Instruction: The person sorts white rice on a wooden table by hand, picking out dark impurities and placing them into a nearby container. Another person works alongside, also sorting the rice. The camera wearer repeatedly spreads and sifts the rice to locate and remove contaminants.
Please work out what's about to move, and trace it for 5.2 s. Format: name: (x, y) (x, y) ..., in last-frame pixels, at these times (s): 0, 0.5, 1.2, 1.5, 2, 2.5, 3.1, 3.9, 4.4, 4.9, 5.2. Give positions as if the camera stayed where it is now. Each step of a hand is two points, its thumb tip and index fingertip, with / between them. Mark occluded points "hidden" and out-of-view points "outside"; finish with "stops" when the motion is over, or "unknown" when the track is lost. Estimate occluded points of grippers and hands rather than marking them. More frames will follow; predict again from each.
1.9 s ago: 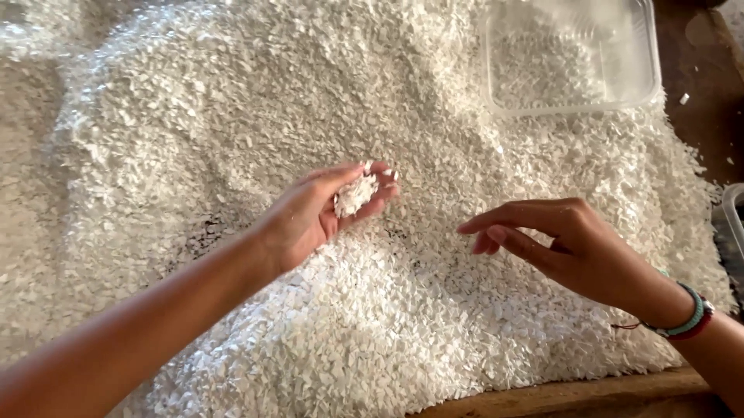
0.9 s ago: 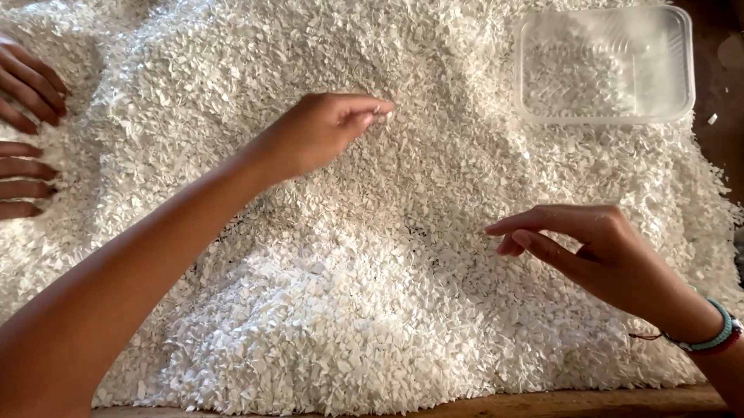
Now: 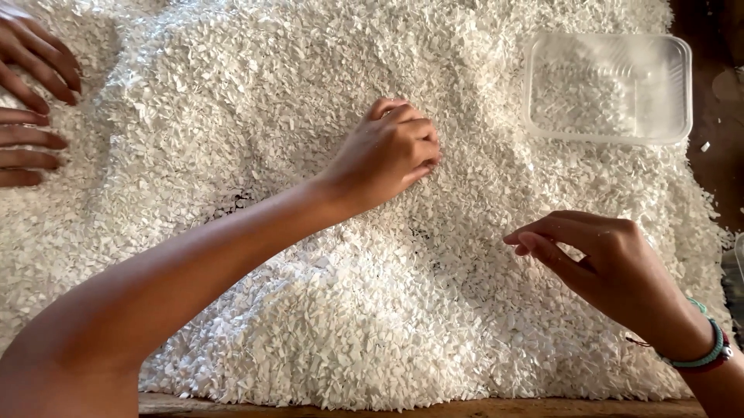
pile of white rice flakes: (384, 221) (384, 221) (384, 221) (375, 218) (363, 218) (345, 223) (332, 221) (302, 172) (327, 202) (348, 207) (348, 207)
left hand: (427, 170)/(435, 159) (417, 168)/(426, 159) (349, 134)/(366, 127) (228, 143)/(252, 143) (192, 146)/(209, 140) (248, 190)/(276, 196) (226, 178)/(250, 174) (273, 222)/(308, 196) (202, 184)/(248, 176) (250, 189)/(243, 188) (257, 193)/(255, 195)
right hand: (525, 249)/(512, 241) (525, 254)/(513, 246) (503, 247)/(486, 228) (420, 215)/(373, 196) (384, 219)/(349, 180) (440, 275)/(403, 235) (280, 204)/(237, 210) (369, 244)/(330, 199) (449, 201)/(405, 192) (443, 249)/(425, 228) (348, 365)/(344, 324)

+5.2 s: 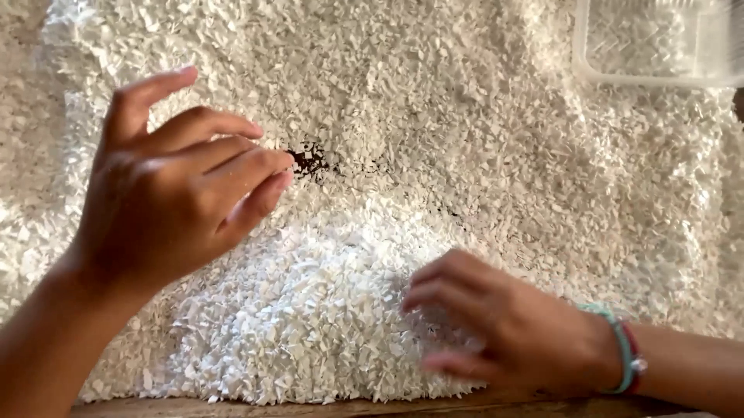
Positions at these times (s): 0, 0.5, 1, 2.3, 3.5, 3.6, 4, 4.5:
handful of white rice flakes: hidden hidden (501, 289) (509, 306) hidden hidden hidden hidden
left hand: (285, 166)/(281, 169) (292, 174)/(293, 174) (502, 326)/(496, 328) (513, 313)/(521, 303) outside (676, 174)/(684, 193) (151, 119)/(156, 146) (186, 160)/(169, 179)
right hand: (419, 365)/(399, 314) (411, 277)/(410, 310) (555, 216)/(464, 259) (557, 198)/(490, 283) (507, 365)/(503, 348) (534, 294)/(500, 219) (540, 322)/(532, 319) (548, 352)/(506, 354)

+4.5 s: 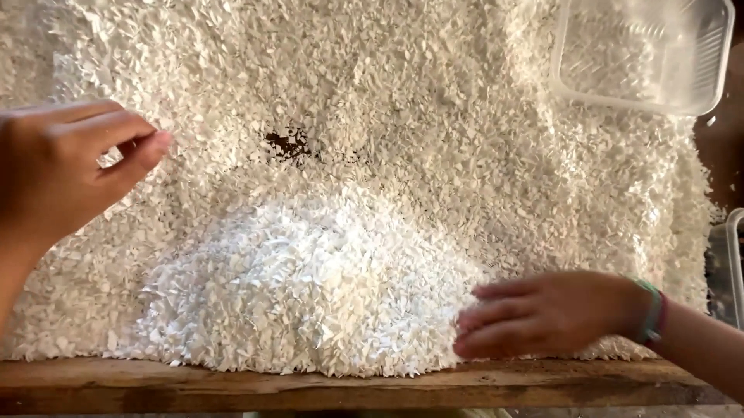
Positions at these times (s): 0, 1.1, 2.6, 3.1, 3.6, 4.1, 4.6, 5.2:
pile of white rice flakes: (360, 180) (366, 186) (362, 190) (351, 180) (351, 188) (346, 182) (332, 179) (359, 178)
left hand: (169, 135)/(151, 152) (185, 163)/(172, 168) (168, 175)/(165, 181) (178, 194)/(182, 192) (162, 166)/(160, 167) (158, 167)/(160, 162) outside (353, 197)/(384, 166)
right hand: (504, 349)/(464, 348) (396, 196)/(366, 131) (354, 172)/(313, 126) (496, 317)/(474, 244) (292, 195)/(238, 171) (473, 239)/(432, 185) (536, 225)/(501, 182) (608, 215)/(589, 193)

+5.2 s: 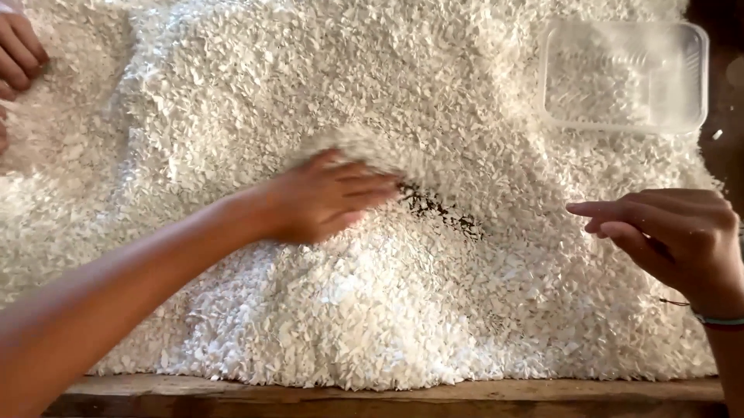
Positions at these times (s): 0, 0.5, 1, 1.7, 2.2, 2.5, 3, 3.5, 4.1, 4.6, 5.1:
pile of white rice flakes: (372, 209) (364, 200) (351, 195) (373, 207) (369, 214) (359, 212) (349, 223) (354, 216) (360, 220) (368, 209) (368, 209)
left hand: (366, 225)/(393, 196) (239, 256)/(255, 203) (316, 129)/(325, 108) (354, 203)/(356, 199) (243, 158)/(244, 171) (244, 156)/(247, 168) (253, 163)/(249, 172) (259, 169)/(253, 178) (266, 175)/(259, 184) (268, 181)/(264, 186) (269, 186)/(268, 190)
right hand: (597, 228)/(579, 210) (576, 248)/(567, 182) (636, 330)/(601, 310) (514, 272)/(485, 256) (406, 240)/(379, 198) (411, 221)/(394, 174) (425, 215)/(410, 160) (392, 268)/(367, 216) (466, 190)/(456, 129) (468, 252)/(451, 235) (467, 242)/(460, 233)

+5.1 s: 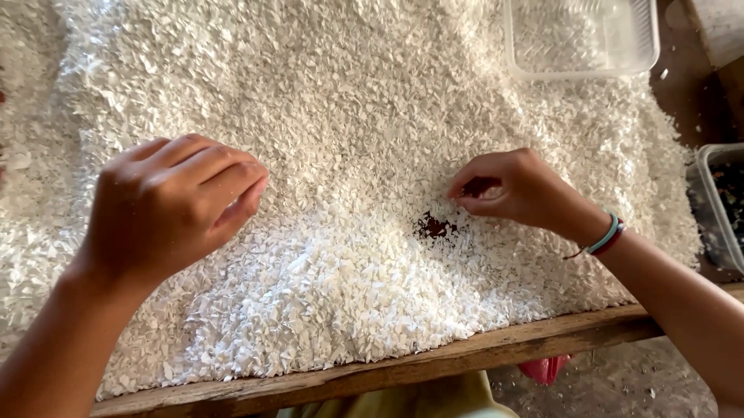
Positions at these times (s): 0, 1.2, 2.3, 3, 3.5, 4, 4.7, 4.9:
pile of white rice flakes: (355, 192) (355, 192) (355, 192) (355, 192) (355, 192) (355, 192) (303, 182) (307, 180)
small impurity flake: (458, 204) (457, 169) hidden hidden hidden hidden hidden hidden
left hand: (258, 171)/(257, 176) (272, 178)/(277, 174) (270, 183)/(271, 175) (281, 192)/(278, 189) (276, 190)/(277, 187) (254, 171)/(250, 172) (210, 149)/(229, 140) (216, 150)/(228, 141)
right hand: (460, 205)/(452, 197) (470, 174)/(459, 166) (486, 158)/(477, 136) (501, 159)/(496, 98) outside (663, 181)/(679, 197) (379, 160)/(345, 111) (361, 163)/(328, 116)

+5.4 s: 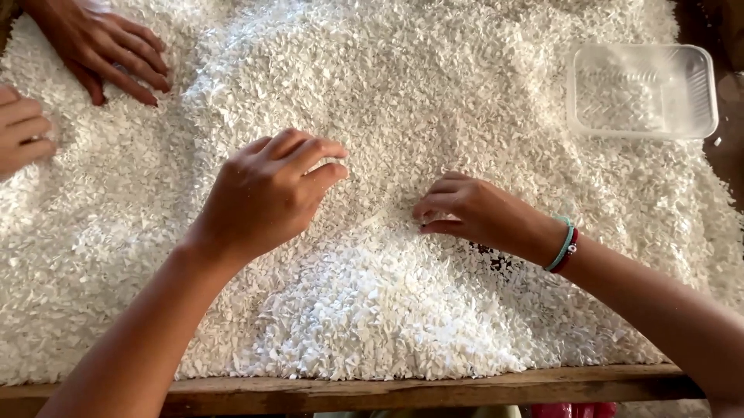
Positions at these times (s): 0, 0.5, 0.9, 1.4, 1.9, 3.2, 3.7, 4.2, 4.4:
left hand: (328, 169)/(338, 166) (327, 169)/(339, 163) (326, 172)/(340, 166) (326, 174)/(343, 169) (325, 174)/(341, 170) (384, 221)/(396, 214) (368, 205)/(382, 206) (359, 196)/(369, 205) (359, 197)/(368, 206)
right hand: (425, 232)/(417, 221) (429, 222)/(421, 218) (444, 209)/(426, 198) (438, 208)/(424, 202) (433, 208)/(423, 206) outside (732, 185)/(742, 168) (425, 210)/(416, 199) (423, 211)/(413, 198)

